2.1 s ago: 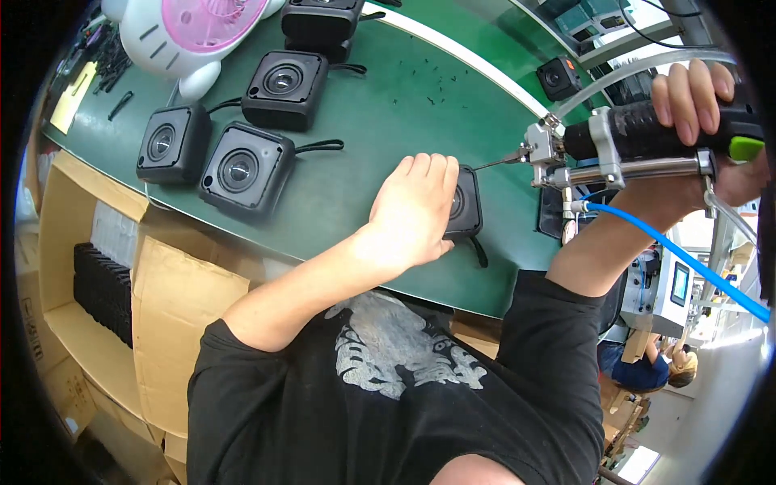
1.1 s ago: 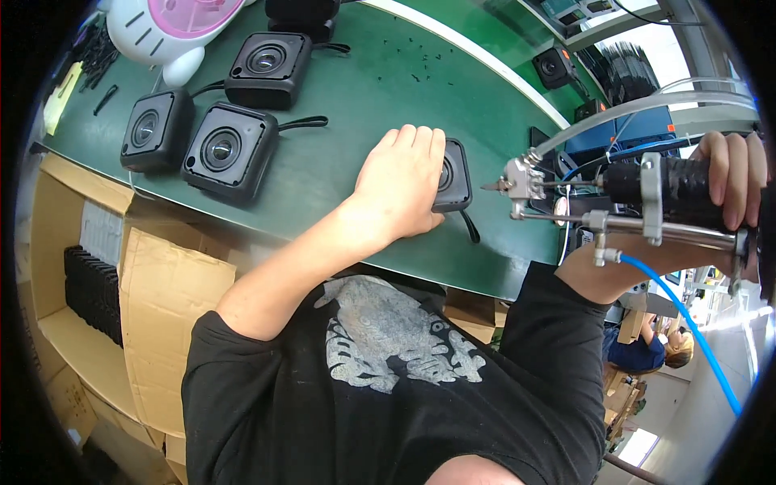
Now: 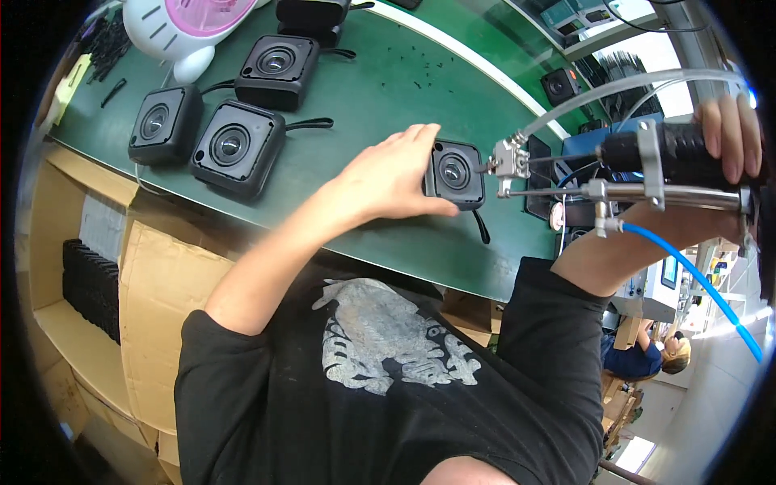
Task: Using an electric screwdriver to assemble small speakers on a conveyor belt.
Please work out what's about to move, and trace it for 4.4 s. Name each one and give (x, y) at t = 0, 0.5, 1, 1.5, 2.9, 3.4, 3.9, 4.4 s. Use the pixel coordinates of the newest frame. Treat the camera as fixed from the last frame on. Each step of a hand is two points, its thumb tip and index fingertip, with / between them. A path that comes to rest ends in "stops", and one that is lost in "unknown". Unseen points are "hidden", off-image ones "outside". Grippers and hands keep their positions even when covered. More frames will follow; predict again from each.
black and green electric screwdriver: (661, 150) (604, 100) (631, 119) (631, 191) (643, 61) (672, 57) (681, 62) (669, 119)
small black speaker with strap: (455, 175) (450, 175) (450, 175) (453, 180) (540, 32) (545, 68) stops
small black speaker with strap: hidden hidden hidden hidden hidden (445, 7) outside (418, 175)
left hand: (451, 212)/(433, 126) (444, 213)/(424, 139) (442, 213)/(422, 144) (439, 219)/(441, 137) (504, 56)/(502, 10) (438, 30)/outside (427, 7)/outside (433, 173)/(434, 133)

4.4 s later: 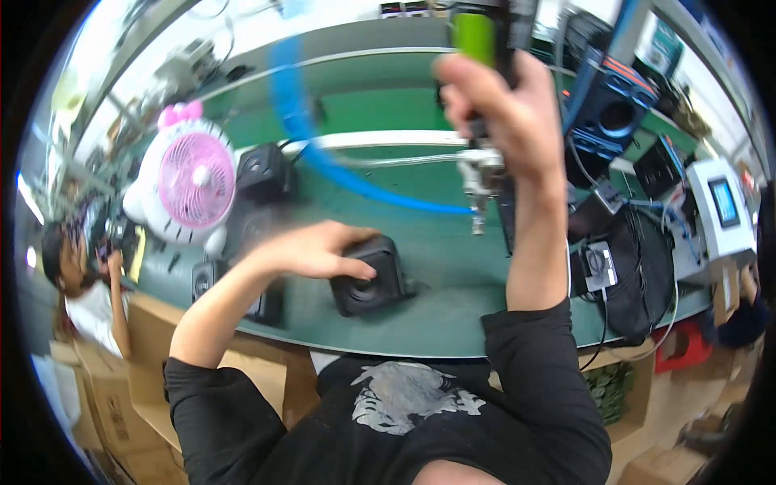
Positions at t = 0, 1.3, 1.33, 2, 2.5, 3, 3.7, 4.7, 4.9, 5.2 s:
black and green electric screwdriver: (487, 79) (380, 176) (378, 178) (494, 192) (419, 249) (526, 116) (356, 188) (402, 232) (372, 253) (398, 195)
small black speaker with strap: (367, 275) (408, 272) (408, 271) (406, 267) (408, 266) stops
left hand: (368, 273)/(377, 233) (411, 300)/(384, 244) (411, 300)/(384, 244) (414, 294)/(382, 246) (416, 295)/(385, 245) (415, 292)/(376, 225) (412, 294)/(379, 235) stops
right hand: (438, 70)/(441, 75) (405, 65)/(346, 103) (405, 72)/(346, 109) unknown

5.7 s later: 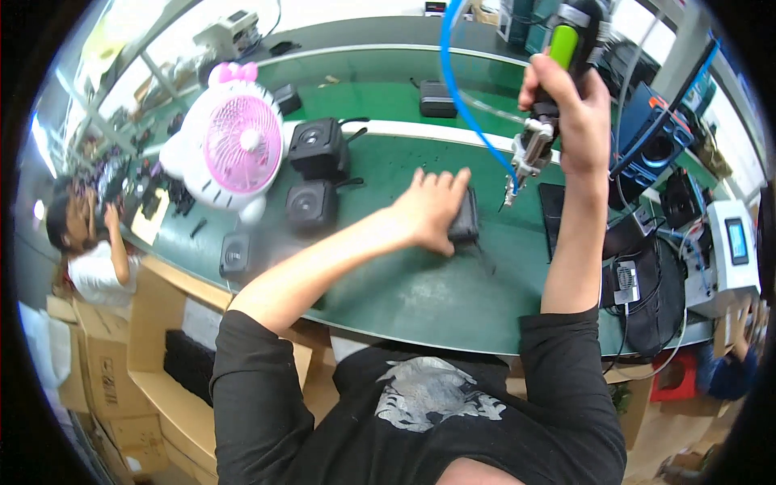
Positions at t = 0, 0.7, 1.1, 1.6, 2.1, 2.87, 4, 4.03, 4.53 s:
black and green electric screwdriver: (560, 79) (510, 39) (515, 29) (538, 53) (559, 93) (508, 122) (532, 199) (526, 202) (585, 165)
small black speaker with strap: (458, 216) (531, 119) stops
small black speaker with strap: (438, 99) (439, 98) (440, 97) (443, 156) (444, 263) (461, 254) stops
left hand: (446, 243)/(463, 169) (474, 123)/(460, 71) (433, 118)/(422, 87) (429, 116)/(422, 86) (436, 257)/(444, 235) (457, 287)/(448, 228) (462, 281)/(448, 224) (462, 280)/(448, 225) (473, 283)/(453, 208)
right hand: (529, 59)/(530, 67) (502, 86)/(509, 68) (507, 89)/(512, 69) (526, 83)/(505, 73) (555, 55)/(542, 52) (614, 39)/(516, 37) (699, 156)/(570, 105) (689, 165)/(567, 112) (730, 131)/(634, 50)

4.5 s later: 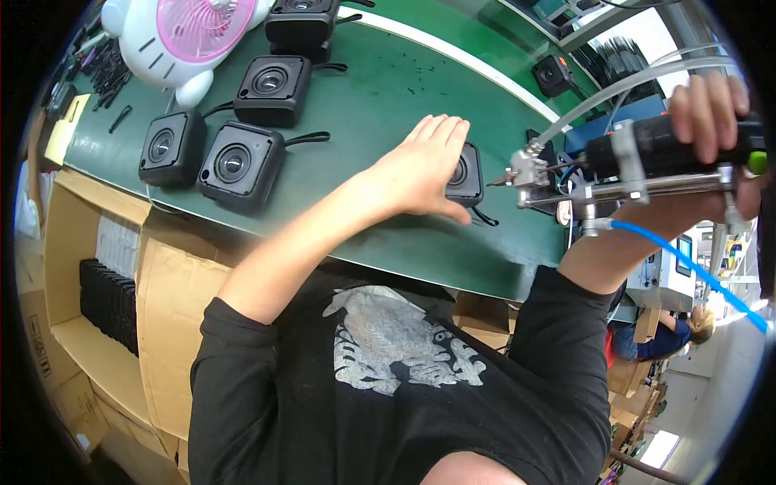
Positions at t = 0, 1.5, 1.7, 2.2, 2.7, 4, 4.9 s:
black and green electric screwdriver: (655, 145) (638, 146) (612, 142) (568, 148) (653, 110) (658, 16) (657, 53)
small black speaker with strap: (458, 173) hidden (449, 171) (453, 171) (452, 170) (537, 53) (537, 53)
pink and white Hello Kitty fan: (192, 27) (192, 27) (192, 27) (192, 27) (192, 27) (192, 27) (181, 8)

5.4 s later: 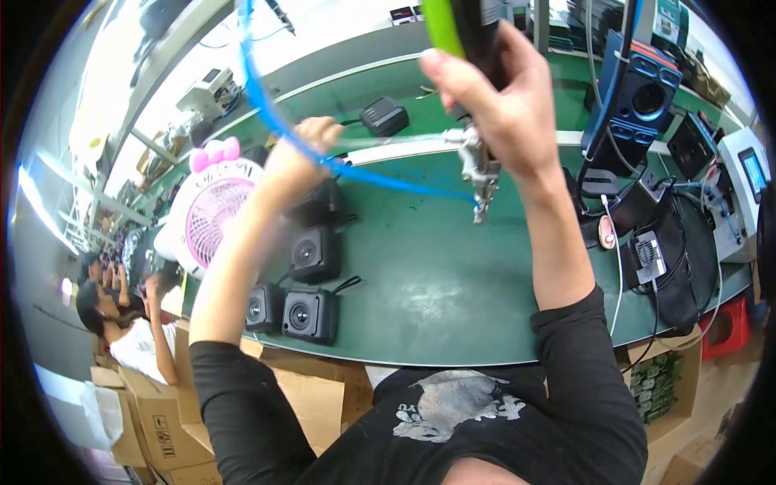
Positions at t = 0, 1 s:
black and green electric screwdriver: (479, 61) (516, 72)
small black speaker with strap: (384, 118) (424, 195)
left hand: (332, 154)/(334, 128) (416, 233)/(410, 154)
right hand: (422, 64)/(434, 45) (440, 49)/(455, 53)

